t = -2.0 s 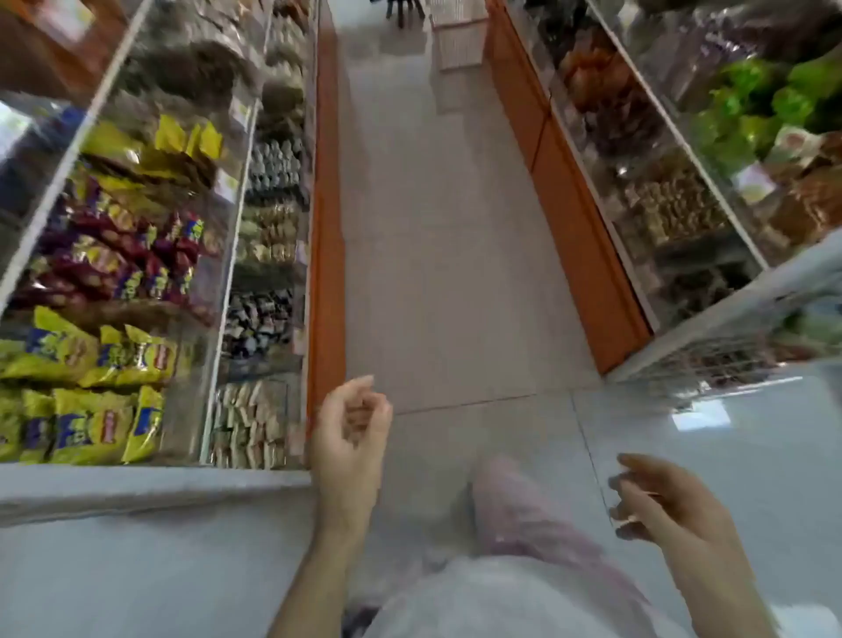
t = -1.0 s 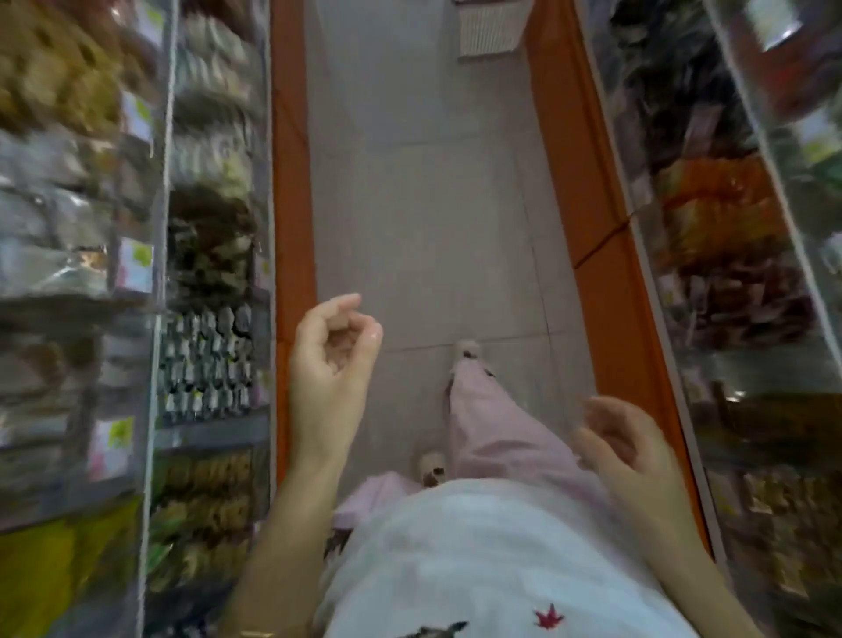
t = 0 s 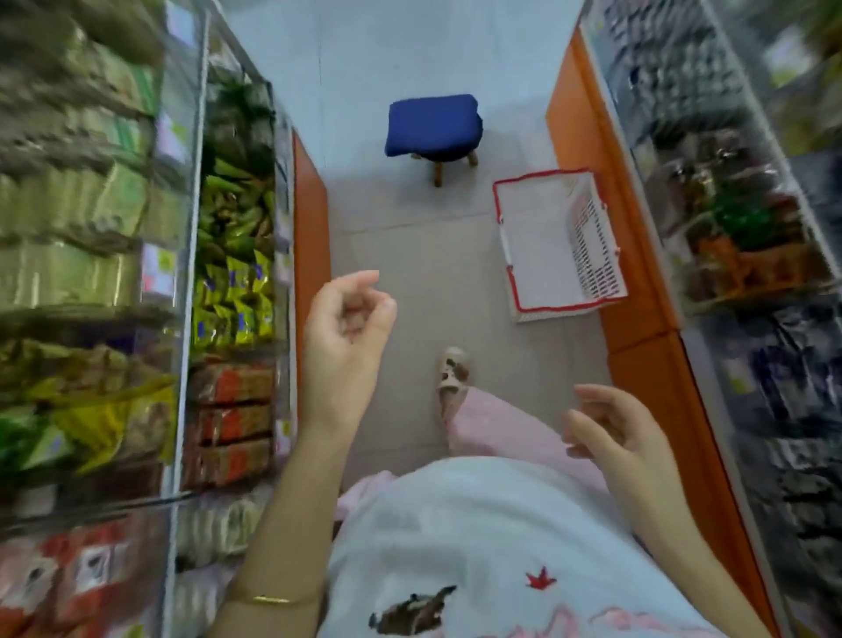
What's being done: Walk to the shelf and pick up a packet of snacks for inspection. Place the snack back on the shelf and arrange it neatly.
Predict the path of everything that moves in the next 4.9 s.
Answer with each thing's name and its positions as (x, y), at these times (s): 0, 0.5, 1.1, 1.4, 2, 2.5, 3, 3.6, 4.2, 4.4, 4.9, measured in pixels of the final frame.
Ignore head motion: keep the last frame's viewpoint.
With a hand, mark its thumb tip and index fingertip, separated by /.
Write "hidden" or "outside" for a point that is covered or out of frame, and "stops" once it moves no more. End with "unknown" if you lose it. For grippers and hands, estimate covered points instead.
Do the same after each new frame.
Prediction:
small cartoon-printed snack packet: hidden hidden hidden hidden (608, 3) (609, 5) outside outside (574, 17) (581, 15) (588, 5)
left hand: (385, 303)/(376, 275) outside outside outside (598, 18)/outside (596, 17)/outside (597, 15)/outside outside (561, 20)/(577, 25) (574, 8)/(584, 18) outside
right hand: (566, 412)/(568, 387) outside outside outside (614, 7)/(623, 5) outside/(619, 2) outside outside (595, 18)/(589, 21) (589, 24)/(591, 29) (589, 27)/(597, 25)

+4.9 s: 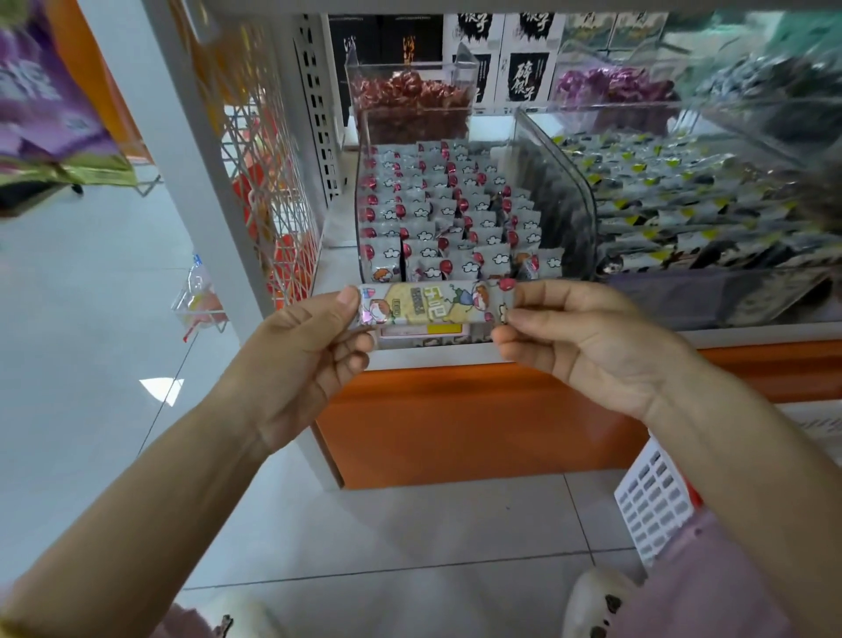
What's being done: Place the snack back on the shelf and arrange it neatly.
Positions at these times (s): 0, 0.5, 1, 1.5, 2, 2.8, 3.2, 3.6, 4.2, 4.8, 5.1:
small cartoon-printed snack packet: (432, 304) (426, 247) (410, 270) (413, 282) (424, 263) (394, 251) (385, 275) stops
small cartoon-printed snack packet: hidden hidden hidden hidden hidden hidden (381, 246) (383, 235) (420, 223) (417, 228) (424, 232)
left hand: (360, 293)/(382, 319) (367, 269)/(392, 231) (382, 260)/(396, 230) (375, 249)/(385, 271) (397, 255)/(401, 236) (388, 300)/(358, 197) (383, 293)/(361, 196) (382, 267)/(359, 194) (352, 215)/(371, 229) (341, 225)/(363, 244) (353, 239)/(365, 237)
right hand: (513, 324)/(501, 302) (490, 212)/(477, 208) (452, 257)/(446, 236) (443, 251)/(439, 263) (488, 216)/(458, 251) (396, 229)/(390, 213) (391, 214)/(385, 232) (372, 212)/(377, 215) (485, 192)/(474, 198) (499, 227)/(485, 239) (495, 246)/(492, 243)

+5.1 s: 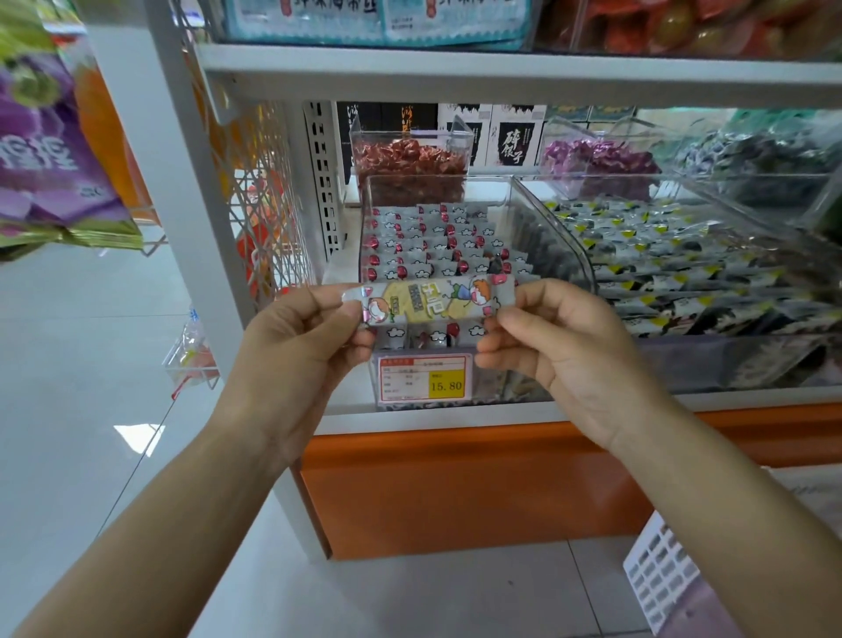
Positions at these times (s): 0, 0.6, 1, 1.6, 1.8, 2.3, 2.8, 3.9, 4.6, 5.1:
small cartoon-printed snack packet: (429, 300) (432, 317) (438, 340) (438, 335) (431, 320) (450, 259) (392, 289) hidden hidden hidden
small cartoon-printed snack packet: hidden hidden hidden hidden hidden hidden hidden (446, 293) (444, 302) (440, 322)
left hand: (357, 304)/(370, 303) (387, 301)/(397, 279) (403, 319)/(400, 321) (422, 343)/(417, 306) (397, 303)/(405, 281) (395, 338)/(379, 284) (382, 344)/(364, 283) (376, 278)/(392, 301) (375, 318)/(374, 322) (399, 327)/(380, 314)
right hand: (499, 312)/(496, 310) (483, 302)/(470, 289) (475, 298)/(473, 320) (484, 297)/(472, 314) (483, 295)/(469, 316) (487, 243)/(494, 235) (367, 294)/(384, 278) (517, 268)/(507, 278) (510, 313)/(510, 301) (493, 303)/(490, 298)

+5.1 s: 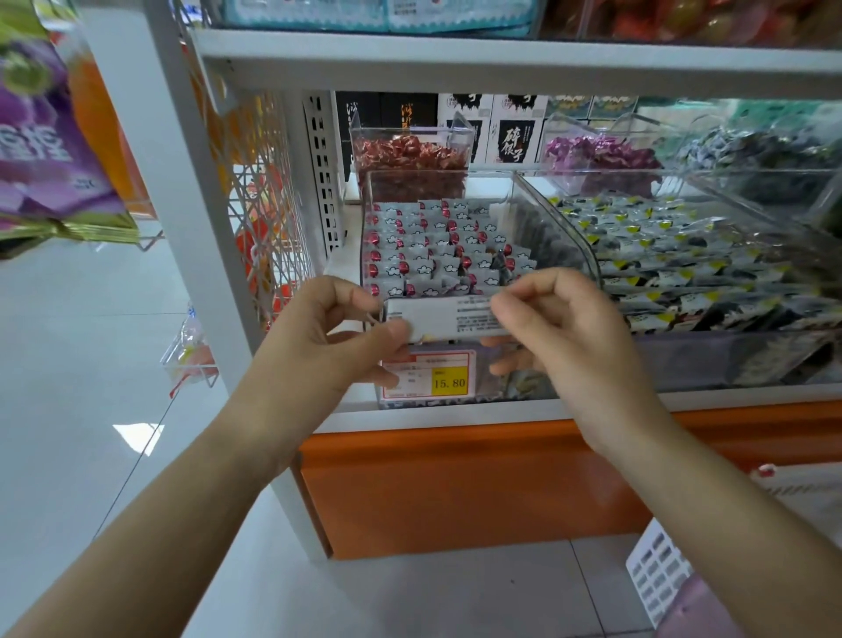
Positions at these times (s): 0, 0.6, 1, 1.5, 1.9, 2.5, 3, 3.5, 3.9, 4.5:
small cartoon-printed snack packet: (443, 317) (444, 347) (450, 333) (467, 256) (392, 274) (411, 272) hidden hidden hidden hidden
small cartoon-printed snack packet: hidden hidden hidden hidden hidden hidden hidden (393, 250) (440, 281) (423, 294)
left hand: (402, 322)/(382, 309) (409, 318)/(406, 330) (432, 330)/(420, 327) (408, 334)/(367, 246) (415, 361)/(366, 242) (409, 361)/(367, 247) (410, 354)/(369, 245) (403, 352)/(367, 241) (387, 282)/(383, 269) (343, 283)/(362, 288)
right hand: (499, 298)/(495, 293) (475, 309)/(469, 320) (487, 291)/(476, 314) (492, 250)/(507, 240) (369, 271)/(384, 234) (404, 244)/(421, 225) (388, 264)/(385, 289) (391, 203)/(399, 211) (499, 265)/(490, 270) (495, 316)/(489, 301)

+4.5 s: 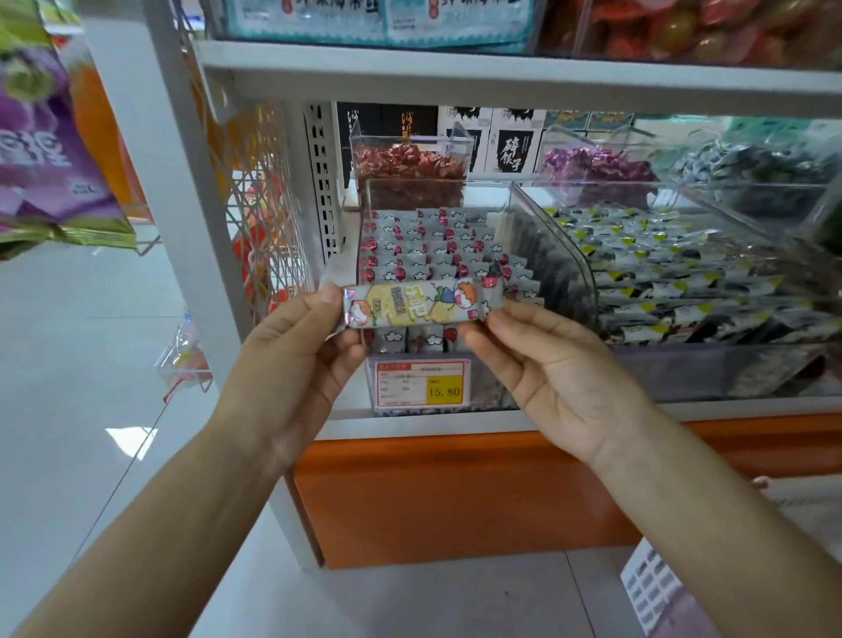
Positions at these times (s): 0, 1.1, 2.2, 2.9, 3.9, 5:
small cartoon-printed snack packet: (418, 303) (444, 318) (454, 344) (412, 259) hidden hidden
small cartoon-printed snack packet: hidden hidden hidden hidden (392, 236) (443, 302)
left hand: (339, 290)/(358, 296) (408, 326)/(410, 288) (423, 343)/(434, 332) (400, 352)/(356, 241) (396, 336)/(359, 237) (365, 304)/(388, 300)
right hand: (490, 326)/(484, 311) (489, 311)/(479, 280) (495, 300)/(487, 333) (409, 246)/(423, 220) (403, 188)/(403, 187) (518, 311)/(515, 302)

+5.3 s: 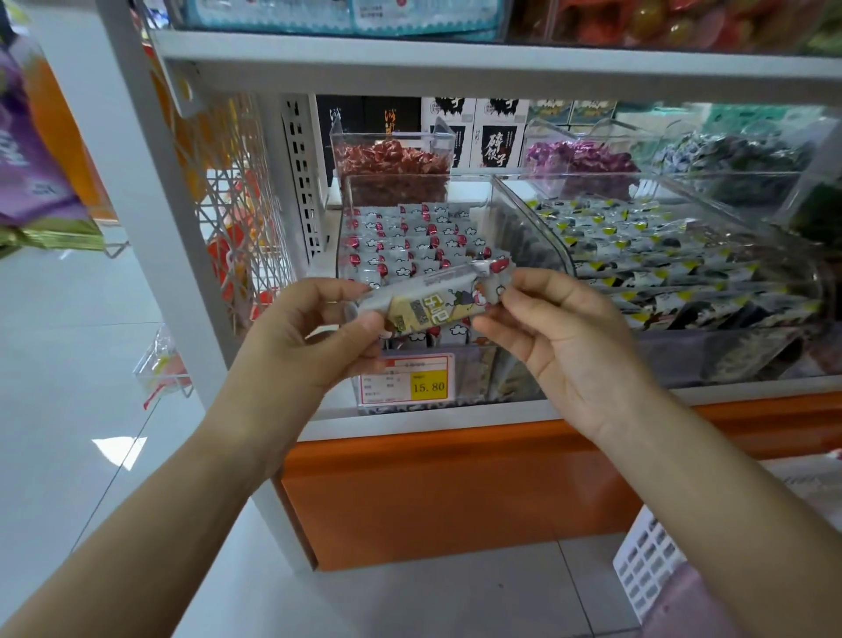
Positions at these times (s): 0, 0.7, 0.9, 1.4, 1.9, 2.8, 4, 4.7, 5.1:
small cartoon-printed snack packet: (428, 300) (435, 329) (432, 335) (432, 325) (480, 258) (376, 242) hidden hidden hidden
small cartoon-printed snack packet: hidden hidden hidden hidden hidden hidden (392, 212) (421, 278) (442, 280)
left hand: (373, 318)/(377, 296) (414, 339)/(414, 302) (401, 315)/(400, 321) (400, 313)/(403, 305) (373, 272)/(343, 227) (392, 307)/(376, 265) (353, 271)/(314, 214) (341, 265)/(368, 300) (374, 293)/(390, 300)
right hand: (503, 291)/(498, 282) (472, 296)/(464, 304) (461, 299)/(454, 303) (466, 294)/(453, 303) (512, 249)/(511, 252) (365, 228)/(371, 204) (435, 167)/(433, 173) (495, 300)/(481, 279) (509, 288)/(509, 275)

